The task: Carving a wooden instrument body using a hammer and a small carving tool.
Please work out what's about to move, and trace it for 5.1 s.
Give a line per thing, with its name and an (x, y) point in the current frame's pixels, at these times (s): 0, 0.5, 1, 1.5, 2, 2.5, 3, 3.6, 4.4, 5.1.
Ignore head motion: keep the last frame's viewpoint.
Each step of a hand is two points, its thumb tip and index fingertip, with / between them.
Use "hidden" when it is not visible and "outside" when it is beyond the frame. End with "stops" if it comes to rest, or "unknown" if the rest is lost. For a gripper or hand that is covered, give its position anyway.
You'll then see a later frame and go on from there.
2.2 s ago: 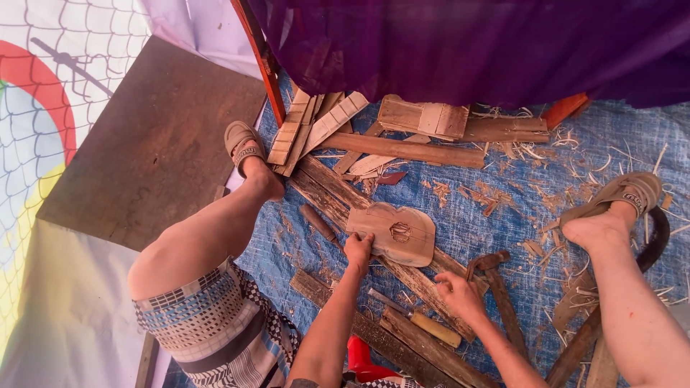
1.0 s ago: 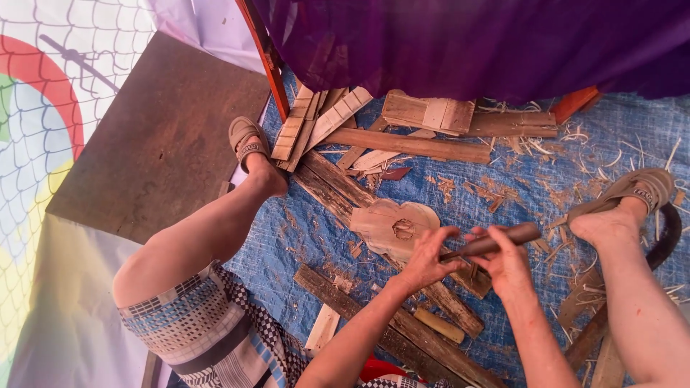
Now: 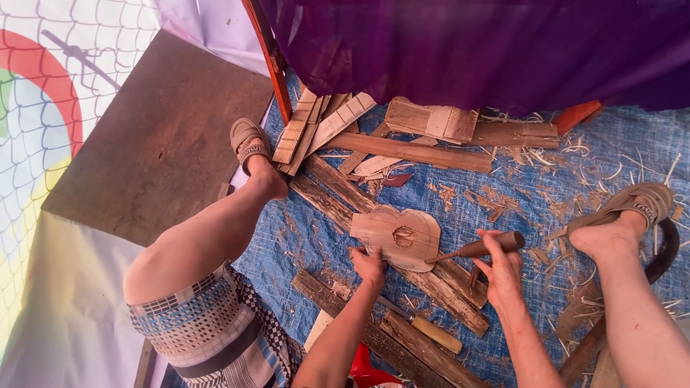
guitar-shaped wooden instrument body: (397, 237) (391, 237) (393, 239) (392, 238) (399, 245) (378, 241) stops
carving chisel with dark wooden handle: (475, 249) (466, 249) (455, 240) (448, 244) (438, 238) (428, 231) (426, 226) stops
claw hammer: (481, 287) (481, 287) (481, 287) (481, 287) (481, 287) (481, 287) (503, 299) (475, 296) (577, 288) (499, 264)
left hand: (378, 248)/(367, 249) (370, 249)/(362, 251) (371, 248)/(364, 249) (372, 249)/(365, 249) (396, 235)/(377, 209) (450, 244)/(449, 222) (445, 234)/(439, 228) (444, 234)/(444, 219) (443, 233)/(440, 222) (442, 233)/(435, 224)
right hand: (486, 234)/(488, 233) (477, 235)/(495, 240) (464, 242)/(479, 233) (457, 244)/(471, 235) (435, 237)/(452, 229) (473, 259)/(488, 239) (490, 297)/(501, 298) (467, 252)/(473, 236) (540, 255)/(531, 267) (473, 249)/(486, 254)

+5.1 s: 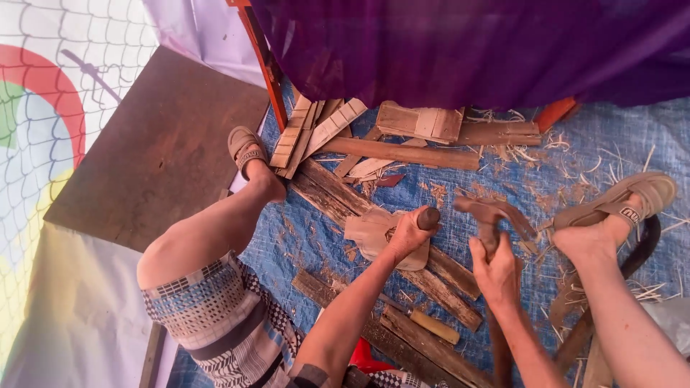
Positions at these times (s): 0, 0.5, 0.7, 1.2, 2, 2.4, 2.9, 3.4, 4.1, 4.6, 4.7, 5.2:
carving chisel with dark wooden handle: (423, 222) (420, 231) (421, 231) (448, 240) (433, 232) (415, 225) (416, 230) (415, 233) (413, 233) (410, 218) (414, 216) (417, 216)
claw hammer: (493, 253) (488, 277) (494, 295) (494, 295) (490, 278) (490, 262) (452, 235) (458, 237) (493, 248) (497, 269) (491, 283) (464, 290)
left hand: (441, 231)/(434, 222) (438, 239)/(433, 231) (438, 239)/(432, 234) (454, 244)/(455, 239) (447, 238)/(446, 235) (434, 233)/(429, 226) (430, 235)/(429, 227) (430, 239)/(428, 230) (429, 240)/(427, 230) (431, 225)/(422, 220) (436, 222)/(425, 217) (436, 221)/(428, 216)
right hand: (470, 244)/(483, 249) (480, 278)/(496, 273) (446, 275)/(459, 250) (417, 280)/(424, 263) (474, 276)/(497, 268) (482, 258)/(484, 263) (448, 238)/(446, 200) (459, 241)/(464, 229) (481, 253)/(478, 255) (486, 264)/(503, 255) (484, 278)/(496, 283) (425, 269)/(421, 240)

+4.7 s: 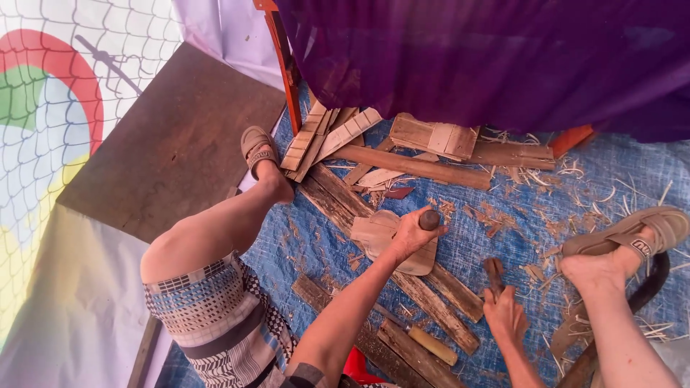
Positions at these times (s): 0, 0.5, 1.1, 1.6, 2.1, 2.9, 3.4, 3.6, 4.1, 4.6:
guitar-shaped wooden instrument body: (386, 238) (386, 238) (386, 238) (386, 238) (398, 245) (400, 243) (411, 242) (404, 234) stops
carving chisel with dark wooden handle: (425, 223) (428, 224) (459, 245) (437, 233) (437, 248) (440, 248) (467, 258) (446, 227) (470, 244) (448, 209)
claw hammer: (499, 295) (468, 292) stops
left hand: (447, 231)/(436, 225) (447, 230)/(439, 224) (479, 249)/(472, 240) (428, 231)/(419, 210) (385, 236)/(378, 216) (386, 236)/(378, 217) (404, 249)/(394, 220) (410, 262)/(398, 225) stops
right hand: (491, 290)/(502, 295) (432, 277)/(429, 248) (428, 278)/(428, 261) (479, 222)/(477, 213) (434, 250)/(454, 250) (440, 253)/(446, 246) (482, 257)/(487, 245) (449, 229)/(456, 214) (494, 250)/(501, 241) (444, 184)/(449, 193)

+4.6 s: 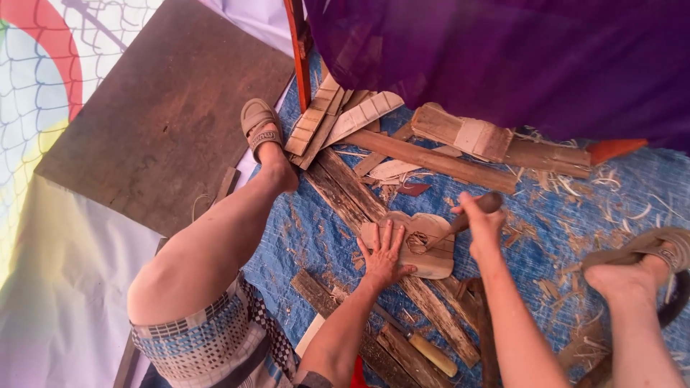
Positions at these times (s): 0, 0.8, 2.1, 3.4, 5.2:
carving chisel with dark wooden handle: (463, 221) (486, 283) (443, 222) (449, 226) (445, 232)
claw hammer: (484, 329) (484, 329) (494, 321) (542, 308) (506, 283)
left hand: (415, 271)/(403, 227) (417, 272)/(405, 229) (474, 228)/(462, 222) (472, 232)/(460, 232) (470, 239)/(459, 230)
right hand: (461, 193)/(466, 203) (477, 273)/(486, 270) (462, 289)/(490, 280) (508, 272)/(508, 270) (481, 260)/(488, 235)

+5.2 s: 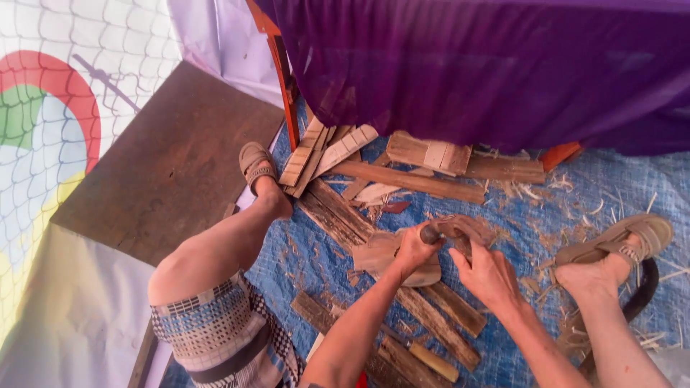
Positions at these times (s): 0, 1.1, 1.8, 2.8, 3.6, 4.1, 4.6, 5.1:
guitar-shaped wooden instrument body: (390, 258) (390, 258) (390, 258) (376, 222) (413, 254) (409, 264) (389, 268) (404, 271)
carving chisel with dark wooden handle: (427, 237) (432, 238) (447, 205) (407, 172) (473, 186) (474, 198) (436, 237) (412, 295)
claw hammer: (467, 257) (490, 272) (487, 305) (477, 311) stops
left hand: (449, 241)/(438, 234) (442, 244)/(430, 238) (437, 237)/(427, 237) (386, 185)/(381, 191) (421, 221)/(414, 229) (433, 241)/(423, 241) (397, 238)/(408, 230) (397, 270)/(393, 248)
right hand: (453, 250)/(457, 229) (462, 260)/(477, 242) (475, 304)/(487, 305) (450, 298)/(481, 287) (438, 261)/(438, 265) (434, 264)/(448, 265) (398, 263)/(406, 256) (396, 372)/(399, 342)

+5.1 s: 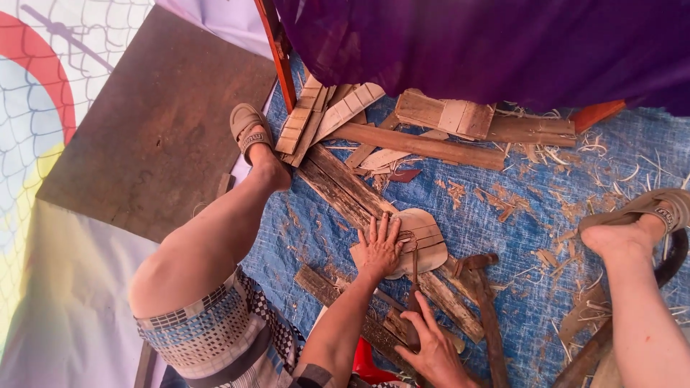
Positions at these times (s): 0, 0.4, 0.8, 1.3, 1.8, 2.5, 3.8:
guitar-shaped wooden instrument body: (408, 244) (408, 245) (407, 243) (412, 240) (408, 243) (421, 191) (443, 211)
carving chisel with dark wooden handle: (414, 296) (412, 287) (415, 199) (362, 215) (505, 262) (590, 342) (590, 342)
left hand: (400, 243)/(395, 220) (402, 243)/(394, 221) (402, 242)/(398, 220) (399, 246)/(400, 220) (377, 247)/(357, 239) (385, 220)/(385, 208) (426, 224)/(430, 218)
right hand: (399, 350)/(402, 321) (416, 306)/(409, 299) (431, 173)/(448, 168) (383, 241)/(388, 226) (467, 250)/(467, 233) (477, 237)/(479, 208) (447, 221)/(452, 207)

